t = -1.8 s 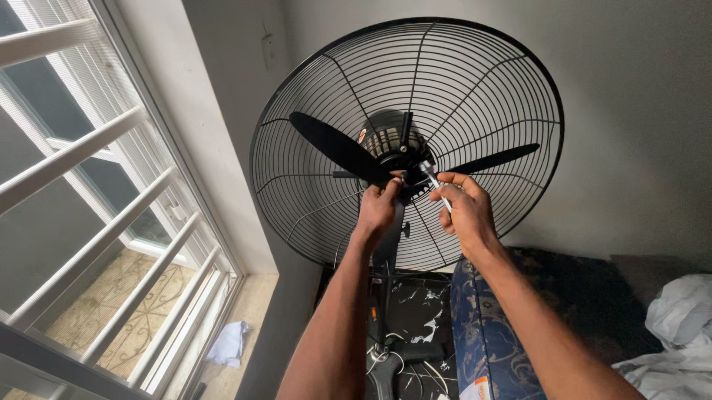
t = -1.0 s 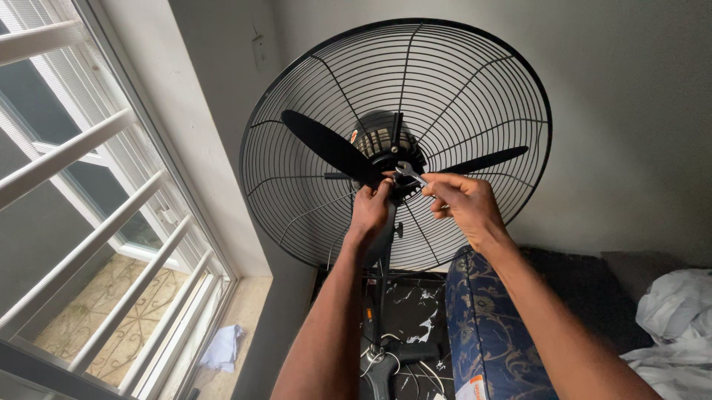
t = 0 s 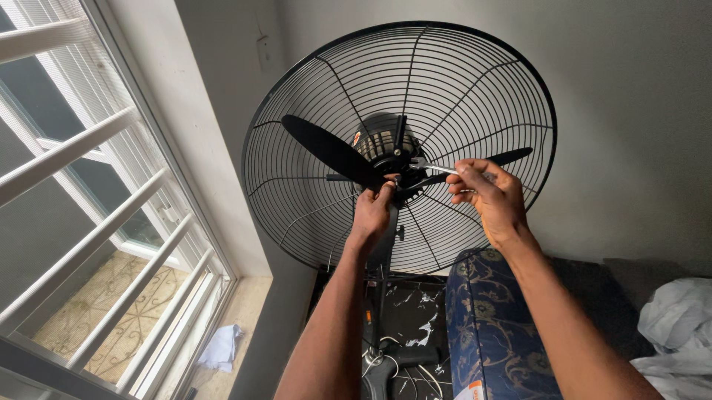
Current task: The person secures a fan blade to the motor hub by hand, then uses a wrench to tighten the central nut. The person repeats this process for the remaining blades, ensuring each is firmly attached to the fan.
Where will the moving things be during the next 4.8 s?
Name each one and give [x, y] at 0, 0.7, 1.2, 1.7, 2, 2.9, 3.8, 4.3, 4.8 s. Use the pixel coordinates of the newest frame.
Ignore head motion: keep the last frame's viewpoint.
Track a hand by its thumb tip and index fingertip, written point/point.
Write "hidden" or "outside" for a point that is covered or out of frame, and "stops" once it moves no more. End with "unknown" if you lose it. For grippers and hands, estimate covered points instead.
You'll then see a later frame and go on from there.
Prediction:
silver open-ended wrench: [447, 170] [436, 180] [430, 183] [404, 196] [379, 158] [437, 138] [439, 175] [436, 177] [391, 204]
left hand: [389, 183]/[400, 181] [390, 182]/[402, 179] [391, 182]/[400, 180] [392, 183]/[393, 192] [393, 184]/[393, 196] [393, 183]/[402, 178] [388, 181]/[400, 179] [390, 182]/[399, 189] [389, 183]/[390, 197]
right hand: [463, 168]/[455, 167] [457, 169]/[453, 173] [447, 177]/[446, 180] [385, 202]/[393, 187] [368, 160]/[371, 159] [446, 114]/[445, 126] [464, 160]/[453, 169] [456, 163]/[445, 173] [396, 205]/[391, 204]

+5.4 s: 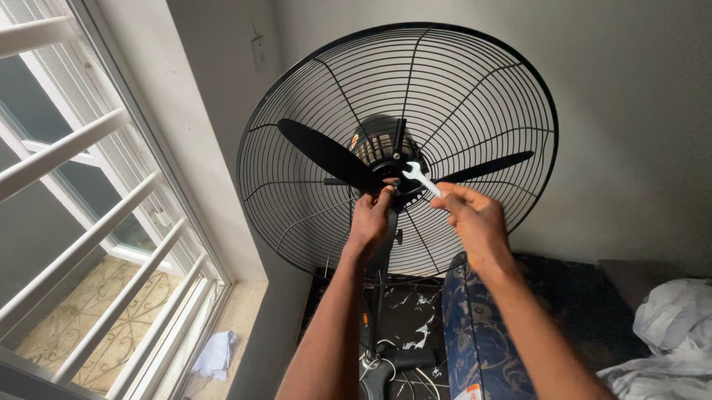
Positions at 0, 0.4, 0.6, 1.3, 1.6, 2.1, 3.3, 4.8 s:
silver open-ended wrench: [433, 189] [433, 197] [430, 198] [377, 201] [413, 188] [430, 187] [429, 189] [432, 181]
left hand: [390, 189]/[400, 186] [390, 189]/[400, 188] [392, 188]/[401, 186] [395, 204]/[396, 199] [388, 190]/[397, 191] stops
right hand: [445, 199]/[439, 191] [447, 195]/[439, 192] [443, 197]/[435, 193] [375, 193]/[381, 195] [421, 196]/[415, 184] [441, 186]/[436, 183] [440, 189]/[432, 184] [435, 190]/[431, 183]

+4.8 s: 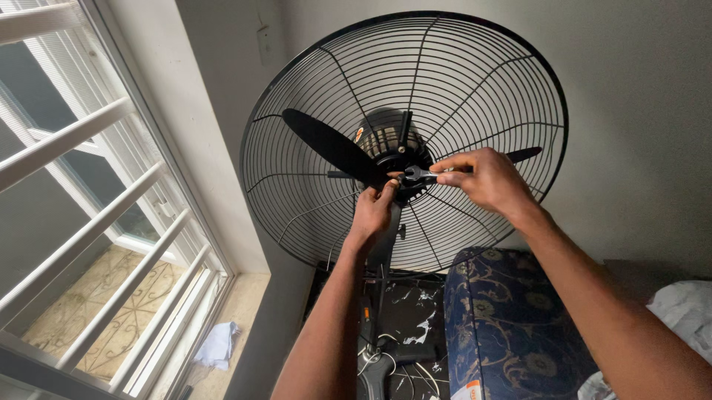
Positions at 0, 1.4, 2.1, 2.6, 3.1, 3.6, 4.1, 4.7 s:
silver open-ended wrench: [437, 174] [410, 194] [422, 194] [390, 199] [409, 186] [433, 183] stops
right hand: [440, 184]/[437, 177] [408, 203]/[412, 186] [425, 200]/[420, 187] [393, 189]/[387, 192] [407, 183]/[397, 173] [436, 190]/[437, 183] stops

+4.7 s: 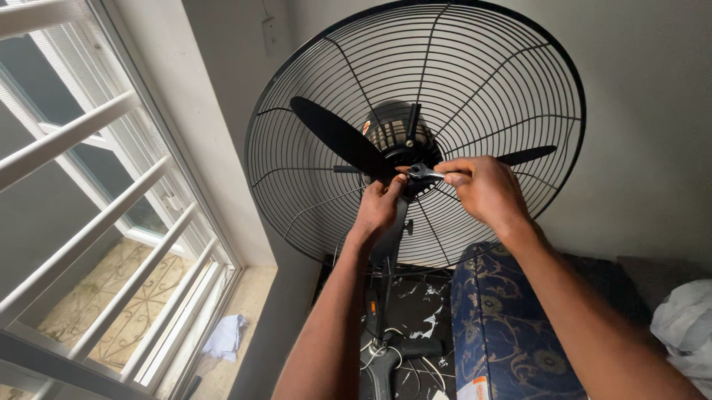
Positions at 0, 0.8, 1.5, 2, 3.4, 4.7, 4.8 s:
silver open-ended wrench: [442, 176] [435, 191] [436, 200] [396, 192] [443, 179] stops
left hand: [401, 176]/[407, 182] [400, 174]/[404, 190] [407, 183]/[410, 178] [406, 202]/[408, 197] [408, 187]/[406, 189] stops
right hand: [446, 177]/[440, 174] [438, 195]/[434, 191] [439, 200]/[433, 191] [400, 187]/[393, 189] [452, 180]/[449, 175] stops

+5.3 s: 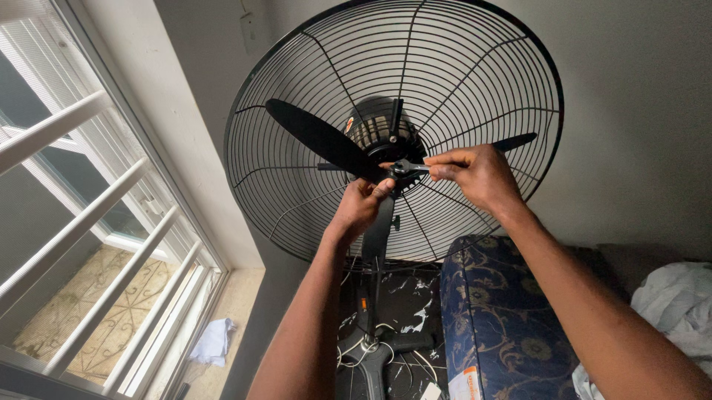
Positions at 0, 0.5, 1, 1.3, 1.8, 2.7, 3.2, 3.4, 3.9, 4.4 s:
silver open-ended wrench: [429, 168] [423, 173] [424, 172] [422, 177] [373, 187] [430, 175] [430, 175] [428, 176] [363, 192] [427, 176]
left hand: [392, 179]/[392, 176] [393, 180]/[393, 180] [392, 180]/[393, 179] [391, 179]/[391, 181] [386, 191]/[389, 192] [392, 180]/[394, 172] [391, 181]/[392, 179] [391, 180]/[392, 178] [380, 187]/[382, 183] [391, 181]/[393, 177]
right hand: [432, 170]/[430, 165] [426, 175]/[427, 167] [426, 173]/[425, 166] [424, 179]/[421, 170] [364, 185]/[373, 179] [435, 172]/[433, 174] [440, 170]/[431, 171] [438, 170]/[429, 168] [365, 182]/[373, 180] [423, 182]/[426, 170]

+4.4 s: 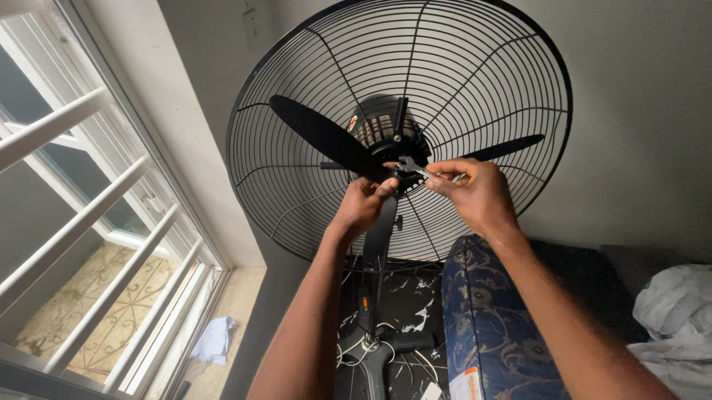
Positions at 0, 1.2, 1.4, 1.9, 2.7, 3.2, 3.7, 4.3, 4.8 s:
silver open-ended wrench: [432, 176] [376, 189] [385, 197] [436, 174] [427, 193] [383, 196] [436, 172] [428, 174] [422, 193]
left hand: [396, 180]/[397, 176] [390, 188]/[392, 182] [390, 190]/[383, 192] [393, 179]/[394, 178] [394, 180]/[393, 187] [391, 190]/[382, 191] [393, 180]/[393, 181] [395, 181]/[397, 178] [396, 179]/[393, 190]
right hand: [428, 181]/[431, 169] [371, 190]/[375, 185] [382, 207]/[394, 188] [450, 174]/[441, 169] [435, 196]/[424, 183] [383, 196]/[392, 182] [438, 179]/[442, 171] [432, 178]/[434, 173] [423, 200]/[419, 186]

